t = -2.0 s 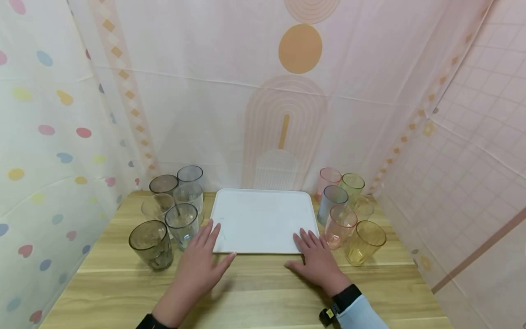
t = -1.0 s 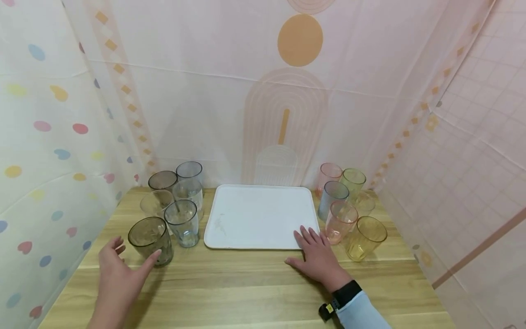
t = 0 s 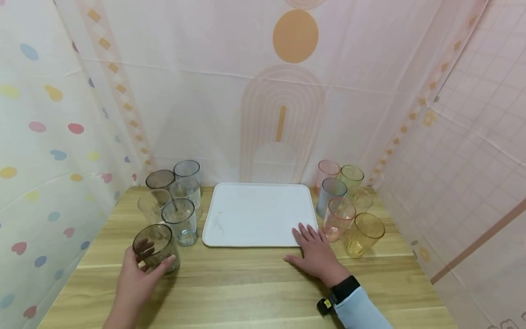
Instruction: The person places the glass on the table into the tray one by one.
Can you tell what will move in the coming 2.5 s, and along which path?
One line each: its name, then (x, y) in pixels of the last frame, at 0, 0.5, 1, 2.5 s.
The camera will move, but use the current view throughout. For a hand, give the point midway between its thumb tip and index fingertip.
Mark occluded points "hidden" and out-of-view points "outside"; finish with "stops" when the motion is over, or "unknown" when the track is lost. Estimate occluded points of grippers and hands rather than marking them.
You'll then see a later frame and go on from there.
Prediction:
smoky gray glass: (157, 249) (200, 250) (217, 219) (219, 171)
left hand: (151, 246) (192, 246) (210, 217) (209, 170)

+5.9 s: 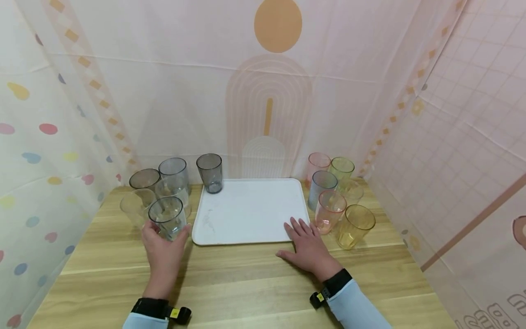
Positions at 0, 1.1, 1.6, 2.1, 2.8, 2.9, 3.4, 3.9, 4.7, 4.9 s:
blue tinted glass: (168, 218) (189, 210) (206, 194) (208, 187) (209, 189) stops
left hand: (162, 220) (181, 213) (196, 198) (199, 191) (198, 192) (198, 193) (197, 193) (196, 195) (160, 232) (140, 234)

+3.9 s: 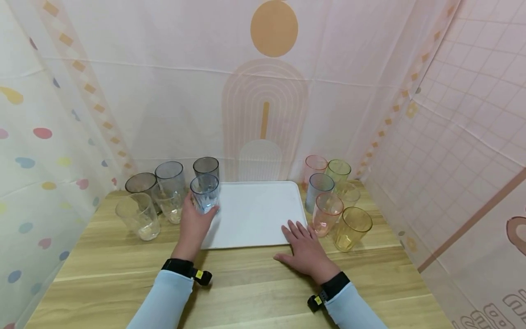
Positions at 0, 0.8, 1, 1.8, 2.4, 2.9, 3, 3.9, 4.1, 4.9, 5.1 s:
clear glass: (139, 217) (139, 217) (139, 217) (138, 215) (138, 217) (157, 218) (162, 217) (192, 210) (196, 213) (201, 217) (201, 217)
left hand: (193, 198) (156, 236) (136, 238) (132, 218) (133, 222) (153, 224) (158, 223) (186, 215) (189, 217) (192, 220) (193, 220)

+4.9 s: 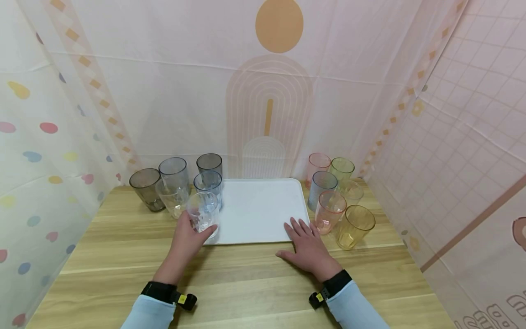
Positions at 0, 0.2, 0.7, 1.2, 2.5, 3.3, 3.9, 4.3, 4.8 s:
amber yellow glass: (355, 227) (355, 227) (355, 227) (355, 227) (355, 227) (355, 228) (331, 231) (291, 219) (262, 197)
left hand: (195, 217) (196, 217) (190, 220) (192, 228) stops

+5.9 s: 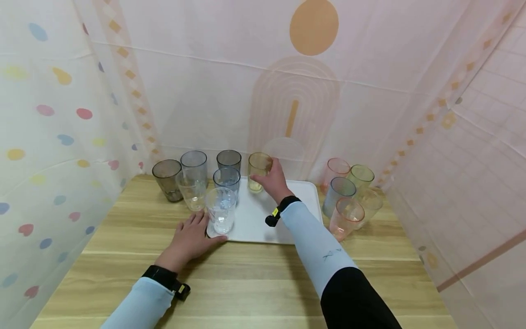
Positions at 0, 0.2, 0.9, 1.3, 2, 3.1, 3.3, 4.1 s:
right hand: (248, 166) (248, 166) (244, 166) (244, 166) (260, 191) (337, 228) (336, 220) (331, 217)

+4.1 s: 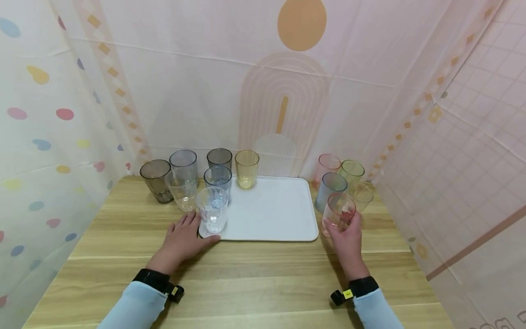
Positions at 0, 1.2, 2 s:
pink tinted glass: (338, 215) (267, 195) (248, 188)
right hand: (323, 213) (254, 194) (236, 185)

